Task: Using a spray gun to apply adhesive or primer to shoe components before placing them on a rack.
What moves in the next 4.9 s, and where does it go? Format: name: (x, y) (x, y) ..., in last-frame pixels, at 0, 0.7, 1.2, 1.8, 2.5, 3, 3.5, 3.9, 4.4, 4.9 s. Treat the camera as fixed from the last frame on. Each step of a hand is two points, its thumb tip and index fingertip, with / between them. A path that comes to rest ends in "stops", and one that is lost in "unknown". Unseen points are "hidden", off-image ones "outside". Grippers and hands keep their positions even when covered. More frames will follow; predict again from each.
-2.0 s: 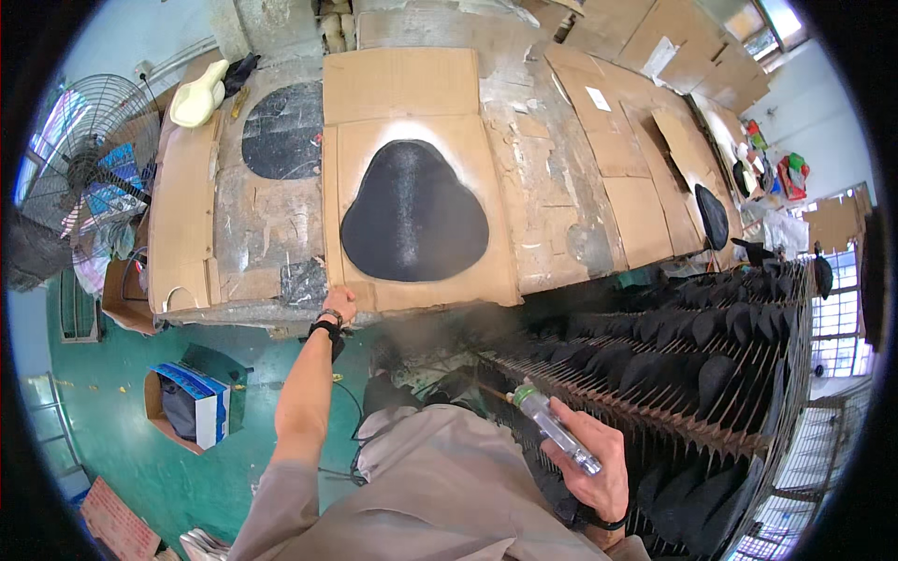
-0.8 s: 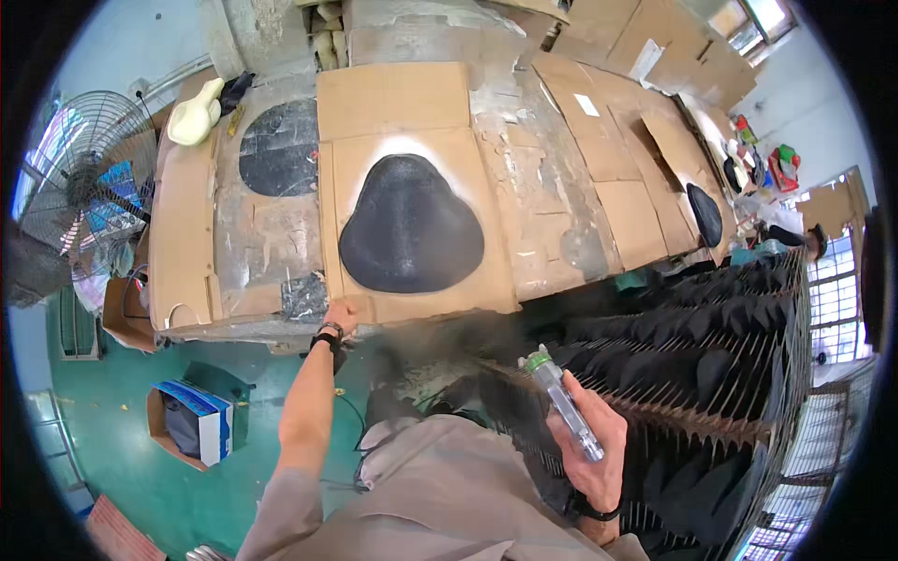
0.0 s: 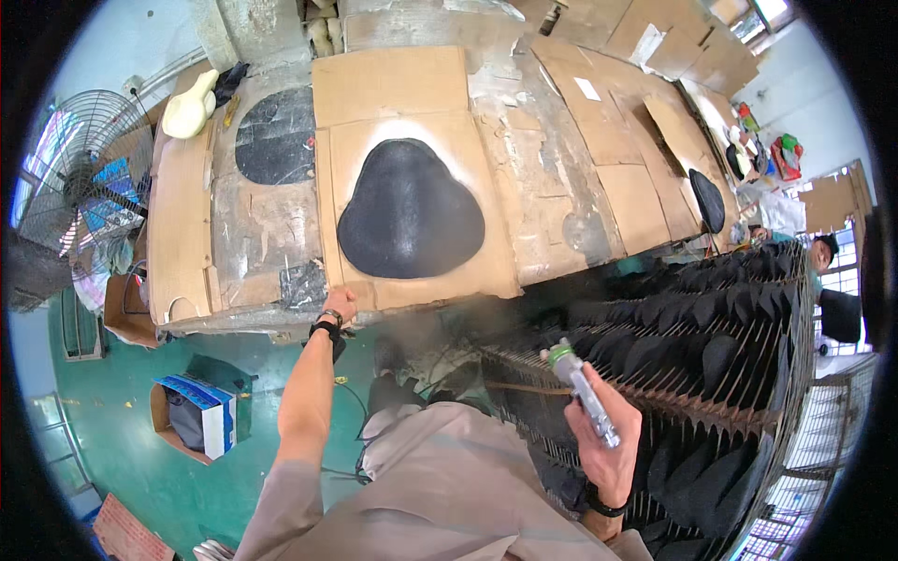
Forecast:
silver spray gun with green collar: (582, 391) (584, 424) (565, 435) (575, 435) (583, 442) (580, 456) (606, 479) (602, 474) (597, 467) (592, 460)
black saddle-shaped sheet: (410, 215) (410, 215) (410, 215) (410, 212) (525, 112) (696, 63) (844, 415) hidden (801, 469) hidden
left hand: (349, 304)/(349, 299) (343, 307)/(343, 301) (358, 259)/(346, 251) (358, 255)/(348, 247) (457, 67)/(454, 64) unknown
right hand: (568, 419)/(585, 374) (571, 447)/(589, 399) (556, 456)/(567, 411) (559, 451)/(582, 408) (571, 459)/(590, 426) (570, 469)/(590, 438) (602, 481)/(627, 463) (575, 482)/(595, 468) (600, 463)/(619, 448) (583, 475)/(599, 442)

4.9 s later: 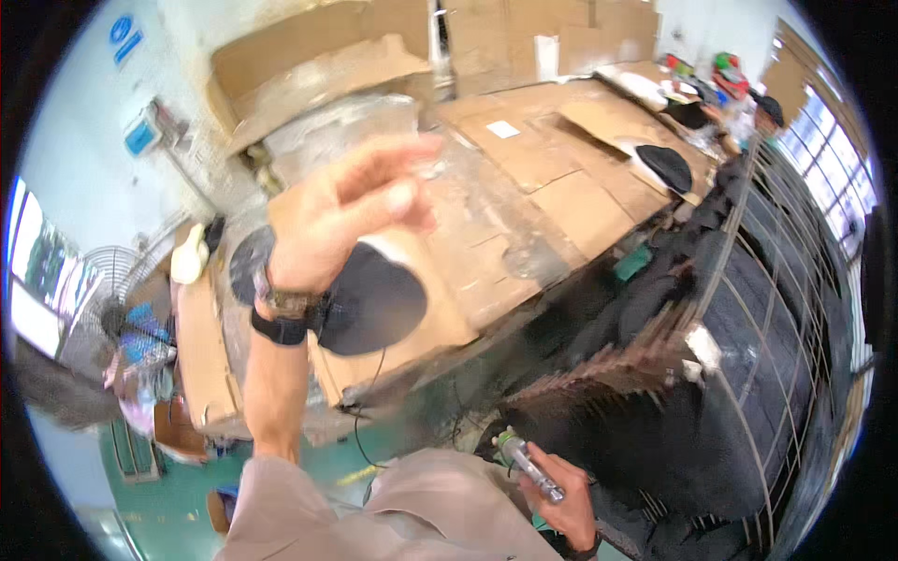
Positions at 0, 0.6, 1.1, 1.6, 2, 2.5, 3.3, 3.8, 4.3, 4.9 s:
silver spray gun with green collar: (529, 467) (451, 422) (432, 397) (421, 426) (413, 375) (425, 389) (428, 394) (433, 404) (455, 427) (463, 423)
left hand: (410, 191)/(429, 150) (380, 499)/(378, 499) (358, 444)/(360, 442) (367, 467)/(373, 465) (358, 384)/(353, 363) (364, 351)/(366, 332) (323, 427)/(321, 415) (369, 478)/(372, 472) (365, 456)/(368, 450) (333, 371)/(331, 368)
right hand: (523, 484)/(531, 447) (445, 442)/(455, 403) (431, 418)/(429, 370) (424, 449)/(412, 403) (411, 393)/(410, 352) (425, 410)/(420, 361) (428, 416)/(418, 367) (436, 423)/(425, 377) (454, 449)/(451, 405) (455, 444)/(461, 399)

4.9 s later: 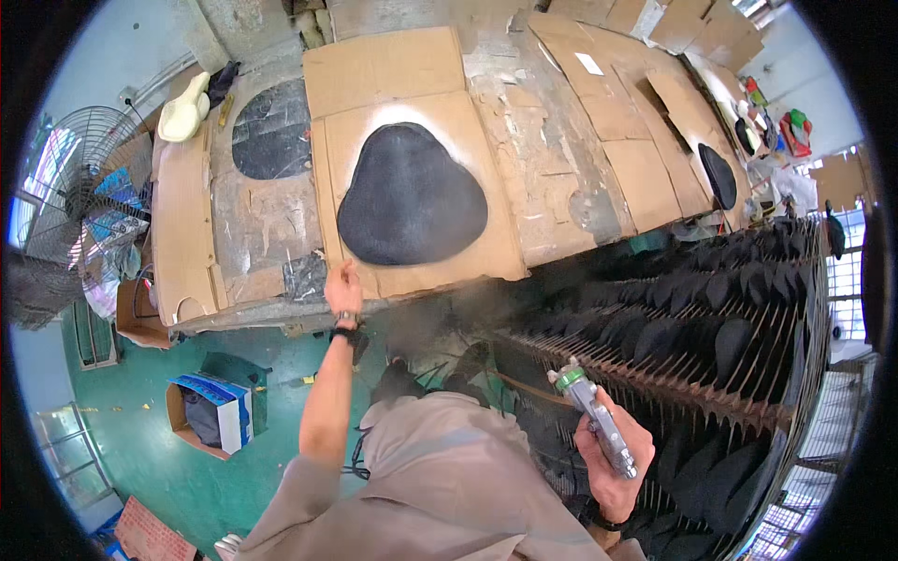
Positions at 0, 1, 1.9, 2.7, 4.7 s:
silver spray gun with green collar: (593, 417) (576, 418) (571, 420) (580, 425) (540, 401)
black saddle-shaped sheet: (411, 199) (441, 168) hidden (778, 437) hidden
left hand: (352, 269)/(348, 263) (399, 130)/(394, 131) unknown
right hand: (576, 436)/(599, 391) (565, 436)/(581, 400) (560, 435)/(576, 406) (574, 436)/(586, 411) (539, 425)/(539, 372)

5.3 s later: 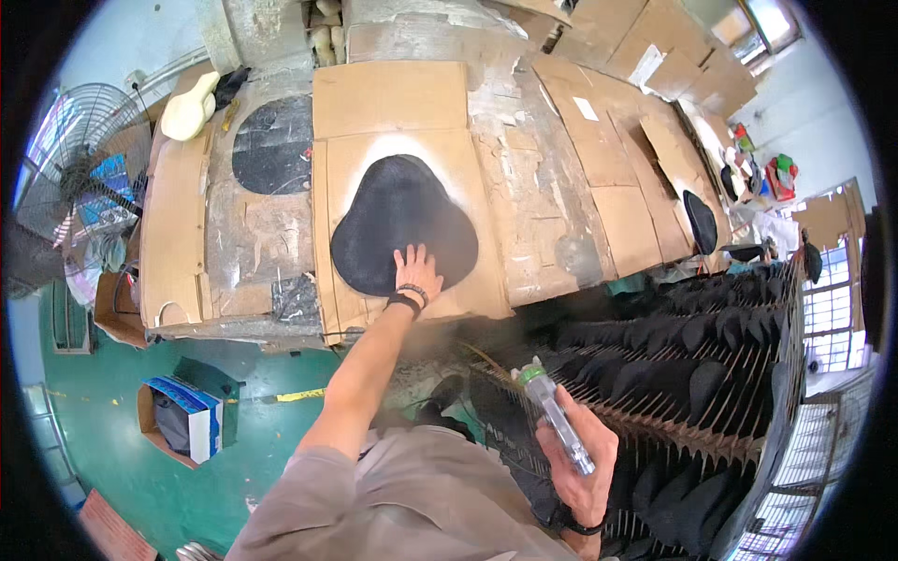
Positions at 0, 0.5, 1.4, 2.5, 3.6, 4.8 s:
silver spray gun with green collar: (553, 415) (556, 418) (562, 426) (557, 439) (579, 467) (558, 466)
black saddle-shaped sheet: (403, 229) (403, 229) (403, 229) (403, 229) (401, 232) (767, 159)
left hand: (438, 278)/(428, 256) (438, 292)/(438, 260) (349, 407)/(350, 416) (358, 360)/(359, 360) (348, 265)/(346, 262) (749, 5)/(759, 17)
right hand: (542, 436)/(561, 390) (541, 436)/(557, 392) (553, 441)/(569, 398) (544, 462)/(559, 420) (568, 480)/(588, 446) (550, 478)/(564, 450)

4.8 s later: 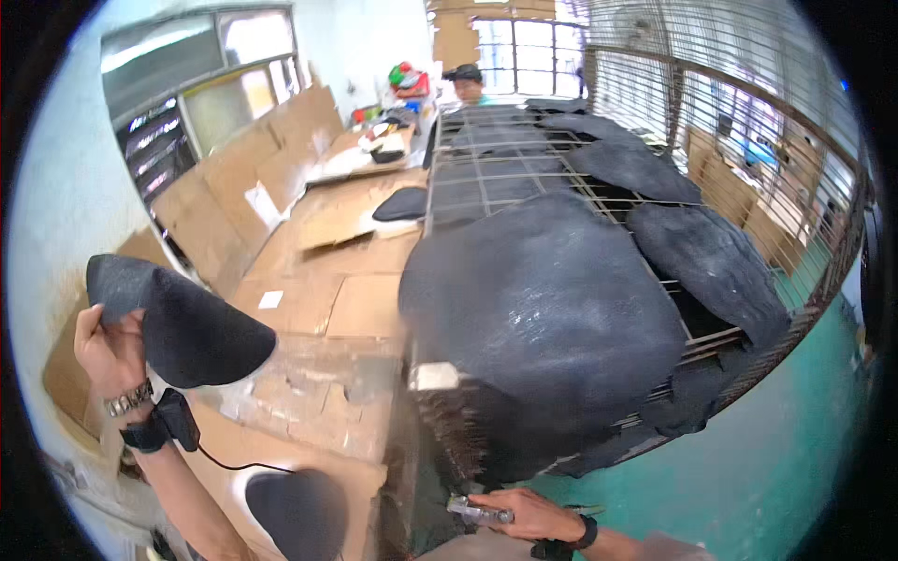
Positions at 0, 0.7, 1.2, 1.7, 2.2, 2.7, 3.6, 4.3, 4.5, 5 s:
silver spray gun with green collar: (478, 511) (479, 507) (479, 504) (438, 514) (401, 531) (377, 537) (362, 538) (366, 542) (360, 545) (383, 523)
black saddle-shaped sheet: (180, 323) (477, 128) (475, 184) hidden hidden hidden hidden hidden hidden hidden
left hand: (96, 303)/(101, 293) (379, 70)/(391, 67) (330, 364)/(348, 363) outside outside outside outside (334, 545)/(316, 532) (333, 546)/(310, 530) outside/(296, 551)
right hand: (482, 524)/(469, 498) (508, 503)/(500, 477) (481, 515)/(466, 492) (450, 523)/(423, 507) (416, 545)/(386, 525) (394, 547)/(355, 525) (378, 547)/(341, 527) (382, 551)/(347, 530) (374, 557)/(343, 535) (400, 534)/(361, 511)

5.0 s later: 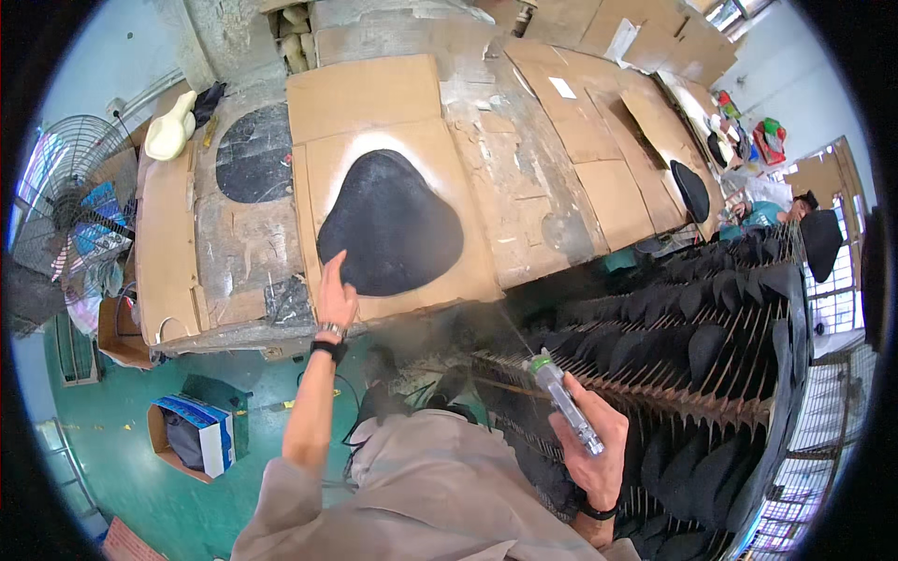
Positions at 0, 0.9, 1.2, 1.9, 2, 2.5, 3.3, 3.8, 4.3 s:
silver spray gun with green collar: (564, 403) (545, 417) (559, 405) (547, 413) (556, 422) (563, 427) (539, 438) (533, 480) (544, 493)
black saddle-shaped sheet: (389, 227) (389, 227) (389, 227) (389, 227) (389, 227) (390, 228) (387, 228) (394, 224) (518, 155)
left hand: (344, 288)/(344, 252) (340, 406)/(345, 403) (345, 396)/(348, 389) (348, 374)/(348, 370) (347, 350)/(348, 347) (345, 273)/(333, 266) (349, 273)/(344, 278) (362, 264)/(352, 260) (437, 96)/(435, 95)
right hand: (555, 422)/(569, 375) (545, 436)/(547, 389) (549, 426)/(561, 378) (542, 431)/(547, 389) (550, 442)/(558, 400) (553, 445)/(566, 408) (525, 456)/(546, 416) (515, 495)/(542, 460) (530, 508)/(554, 479)

